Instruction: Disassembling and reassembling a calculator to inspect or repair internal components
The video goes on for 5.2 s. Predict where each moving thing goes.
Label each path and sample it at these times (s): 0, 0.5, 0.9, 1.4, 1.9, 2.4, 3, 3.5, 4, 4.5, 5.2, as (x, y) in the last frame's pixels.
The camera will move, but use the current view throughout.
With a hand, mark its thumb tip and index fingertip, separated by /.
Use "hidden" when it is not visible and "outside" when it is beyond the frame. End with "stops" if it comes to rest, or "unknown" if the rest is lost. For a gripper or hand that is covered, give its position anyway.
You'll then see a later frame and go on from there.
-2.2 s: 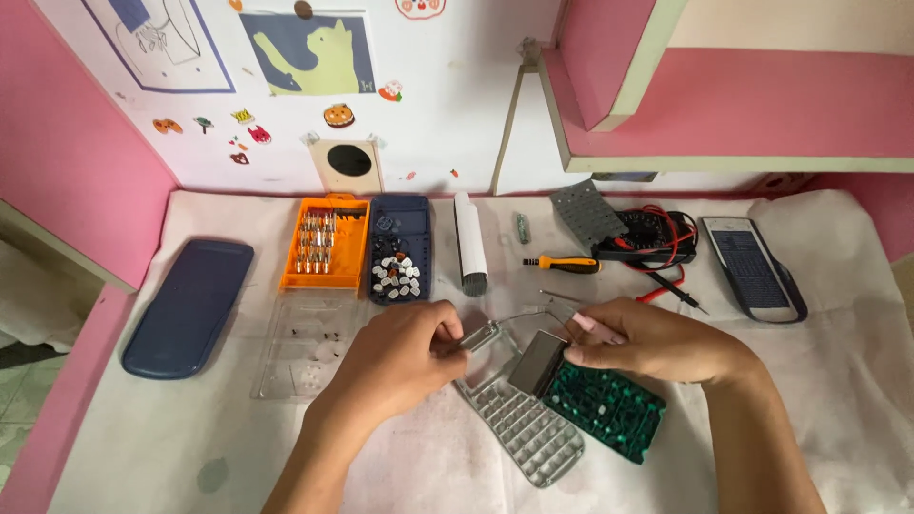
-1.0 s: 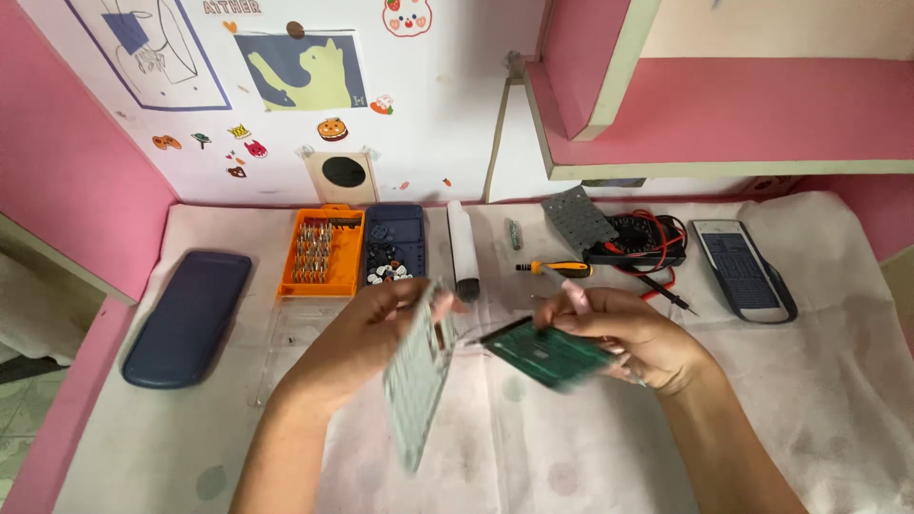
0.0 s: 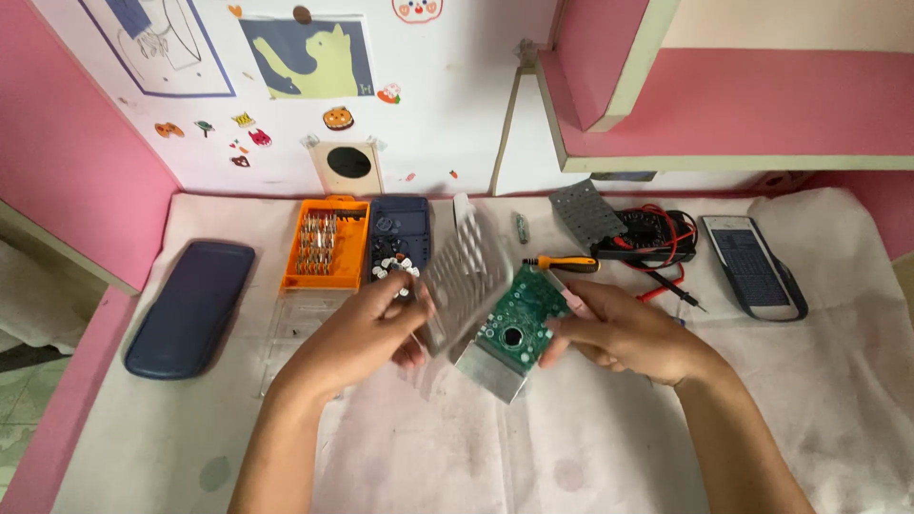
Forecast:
silver calculator front casing: (463, 286) (374, 267) (380, 341) (426, 392) (400, 417) (390, 424) (423, 380) (316, 400) stops
green circuit board with LCD: (513, 331) (546, 327) (533, 333) (537, 330) (529, 342) (524, 349) (524, 349) (493, 346) (481, 334) (510, 350) (534, 356)
pink cleaning brush: (573, 300) (621, 287) (601, 293) (599, 298) (578, 313) (580, 302) (550, 307) (490, 342) (499, 338) (510, 333) (543, 309)
left hand: (431, 309)/(435, 302) (417, 269)/(433, 268) (434, 293)/(450, 265) (440, 336)/(461, 307) (414, 357)/(470, 349) (450, 358)/(448, 331) (453, 323)/(453, 304) (472, 353)/(453, 312) (477, 356)/(452, 312) (474, 362)/(453, 312) (487, 302)/(508, 310)
right hand: (549, 326)/(535, 314) (594, 318)/(579, 309) (581, 324)/(558, 296) (575, 321)/(567, 309) (561, 374)/(578, 339) (567, 322)/(574, 317) (541, 314)/(524, 290) (521, 334)/(512, 344) (514, 339)/(508, 356) (514, 349)/(501, 337) (522, 319)/(515, 301)

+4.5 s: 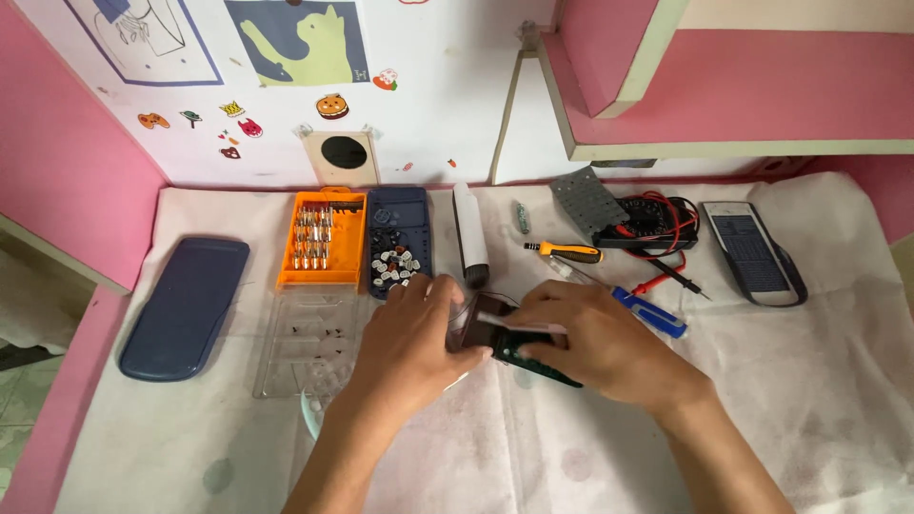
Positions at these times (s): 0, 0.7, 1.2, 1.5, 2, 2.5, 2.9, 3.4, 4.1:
green circuit board with LCD: (514, 343) (541, 350) (516, 347) (514, 344) (511, 341) (504, 336) stops
pink cleaning brush: (514, 326) (550, 302) (525, 320) (522, 317) (499, 326) (499, 319) (499, 314) (499, 307) (491, 302)
left hand: (478, 355)/(455, 305) (493, 296)/(513, 303) (477, 350)/(480, 309) (478, 351)/(479, 307) (479, 351)/(478, 301) (480, 349)/(476, 308) stops
right hand: (519, 342)/(506, 329) (528, 312)/(522, 294) (532, 327)/(504, 315) (525, 334)/(503, 329) (525, 334)/(505, 326) (525, 336)/(514, 345) (527, 344)/(533, 362) (531, 332)/(543, 352) (525, 324)/(538, 350)

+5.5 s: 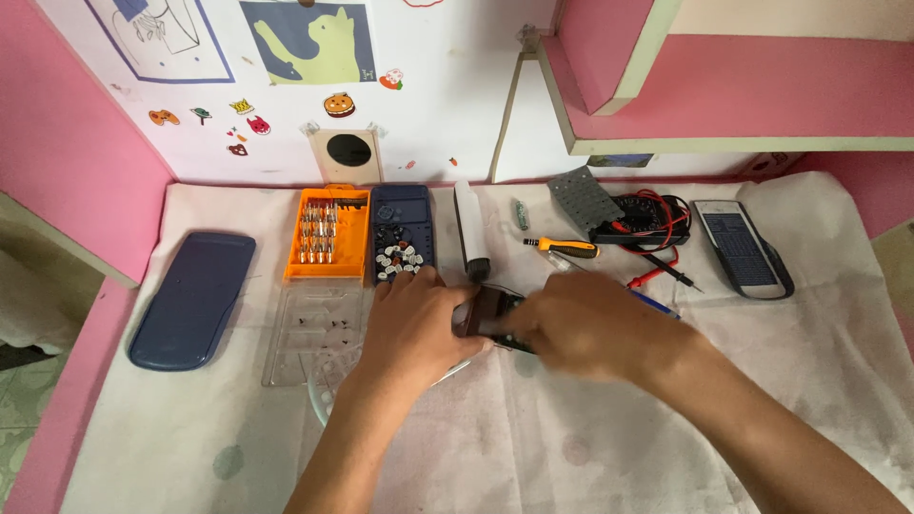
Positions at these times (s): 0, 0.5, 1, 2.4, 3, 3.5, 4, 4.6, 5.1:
silver calculator front casing: (327, 388) (327, 388) (327, 388) (327, 388) (327, 388) (399, 366) (456, 417) (455, 440) (455, 444)
green circuit board with LCD: (500, 320) (525, 326) (539, 326) (524, 326) (501, 320) (532, 322) stops
pink cleaning brush: (493, 328) (533, 325) (583, 327) (522, 306) (489, 316) (503, 338) hidden hidden hidden
left hand: (484, 340)/(471, 308) (480, 344)/(477, 292) (507, 344)/(514, 317) (493, 346)/(495, 296) (476, 335)/(465, 302) (408, 405)/(384, 325) (492, 423)/(411, 360) (478, 491)/(425, 413) (485, 495)/(423, 412)
right hand: (526, 331)/(533, 355) (563, 342)/(559, 355) (612, 340)/(622, 366) (554, 330)/(565, 349) (525, 320)/(539, 341) (529, 344)/(494, 336) (534, 386)/(495, 370) (532, 436)/(479, 423) (535, 470)/(476, 464)

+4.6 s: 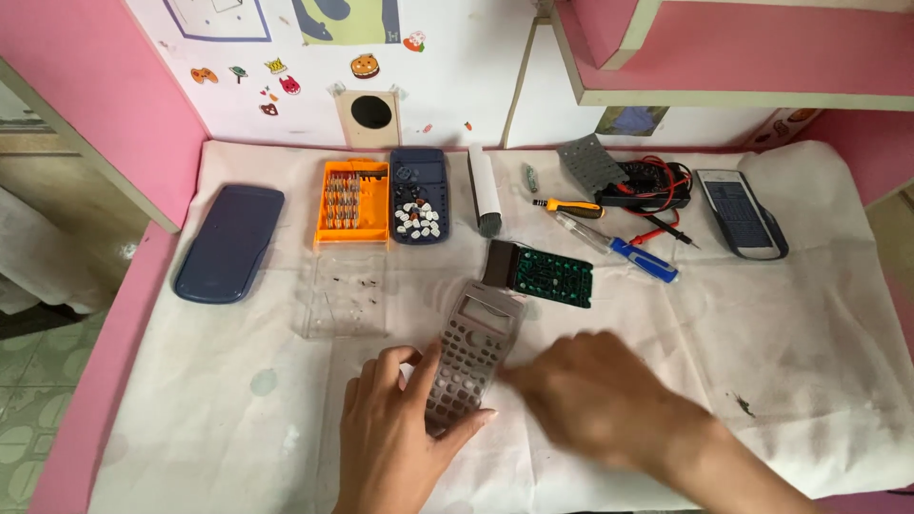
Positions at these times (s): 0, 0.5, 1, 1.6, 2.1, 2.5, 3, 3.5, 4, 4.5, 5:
silver calculator front casing: (468, 354) (469, 355) (467, 354) (464, 355) (461, 355) (466, 350) (452, 333) (483, 314) (488, 314) (485, 326) (504, 298)
pink cleaning brush: hidden hidden hidden hidden hidden (560, 280) (583, 206) (587, 217) (579, 229) (570, 215) (567, 206)
orange and black screwdriver: (573, 207) (573, 207) (573, 207) (573, 207) (573, 207) (573, 207) (573, 207) (573, 207) (573, 207) (576, 181) (589, 150)
left hand: (486, 418)/(439, 347) (492, 420)/(437, 346) (495, 425)/(433, 346) (499, 422)/(430, 351) (502, 420)/(417, 333) (473, 408)/(425, 345) (452, 341)/(426, 325) (481, 342)/(479, 306) (500, 344)/(489, 300) (479, 328)/(488, 308) (503, 307)/(503, 277)
right hand: (536, 364)/(488, 357) (539, 394)/(485, 391) (524, 395)/(483, 396) (517, 358)/(487, 356) (519, 352)/(479, 354) (560, 287)/(527, 271) (577, 213)/(559, 199) (574, 218)/(570, 203) (560, 230)/(567, 222) (561, 218)/(552, 207) (541, 253)/(530, 266)

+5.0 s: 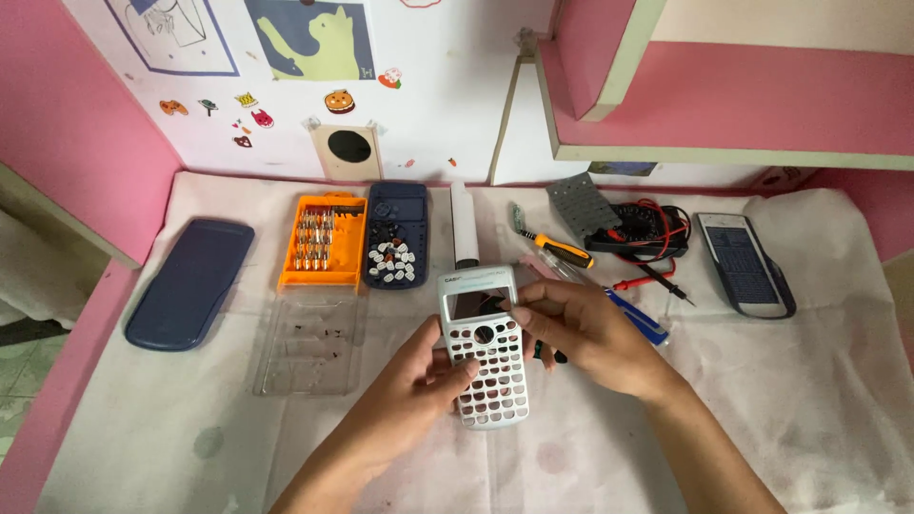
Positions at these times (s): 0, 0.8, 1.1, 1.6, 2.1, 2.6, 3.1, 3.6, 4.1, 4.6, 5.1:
silver calculator front casing: (484, 347) (408, 322) (423, 303) (448, 291) (449, 264) (433, 251) (440, 305) (455, 329) (474, 365) stops
green circuit board with LCD: (543, 347) (516, 325) (529, 309) (592, 253) (584, 263) (588, 264) (597, 287) (601, 261) (591, 262) (582, 271) (574, 262)
left hand: (475, 366)/(480, 329) (410, 287)/(413, 294) (442, 269)/(433, 285) (460, 266)/(499, 270) (459, 300)/(453, 216) (457, 276)/(440, 210) (475, 315)/(477, 225) (484, 310)/(490, 230) (487, 316)/(488, 287) (478, 273)/(474, 274) (476, 271)/(484, 276)
right hand: (519, 311)/(509, 321) (504, 360)/(509, 287) (520, 334)/(528, 243) (590, 260)/(598, 242) (608, 258)/(604, 228) (621, 263)/(605, 232) (629, 275)/(616, 252) (632, 269)/(614, 221) (617, 272)/(611, 231) (607, 266)/(599, 234) (604, 273)/(588, 228)

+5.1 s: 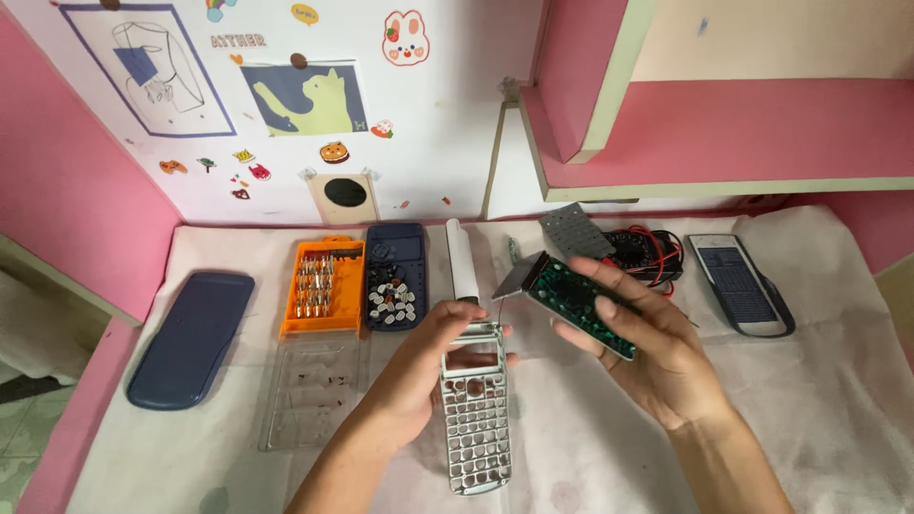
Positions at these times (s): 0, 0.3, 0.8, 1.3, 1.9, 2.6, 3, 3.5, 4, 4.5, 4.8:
silver calculator front casing: (476, 407) (467, 424) (492, 423) (474, 369) (465, 318) (470, 313) (471, 315) (474, 312) (473, 308) (463, 301) (464, 299)
green circuit board with LCD: (568, 301) (580, 305) (559, 283) (490, 388) (484, 372) (477, 374) (480, 375) (488, 373) (488, 367) (482, 359) (484, 356)
left hand: (472, 316)/(481, 320) (500, 378)/(498, 327) (479, 317)/(502, 331) (446, 302)/(467, 309) (457, 318)/(464, 290) (461, 303)/(469, 285) (478, 328)/(480, 297) (465, 317)/(476, 307) (466, 319)/(475, 301) (452, 307)/(459, 284) (454, 311)/(462, 283)
right hand: (599, 311)/(579, 265) (601, 312)/(600, 260) (557, 291)/(563, 288) (514, 417)/(482, 398) (539, 383)/(522, 340) (505, 367)/(505, 313) (512, 341)/(511, 310) (517, 336)/(510, 304) (525, 338)/(521, 309) (513, 336)/(504, 340) (509, 333)/(505, 334)

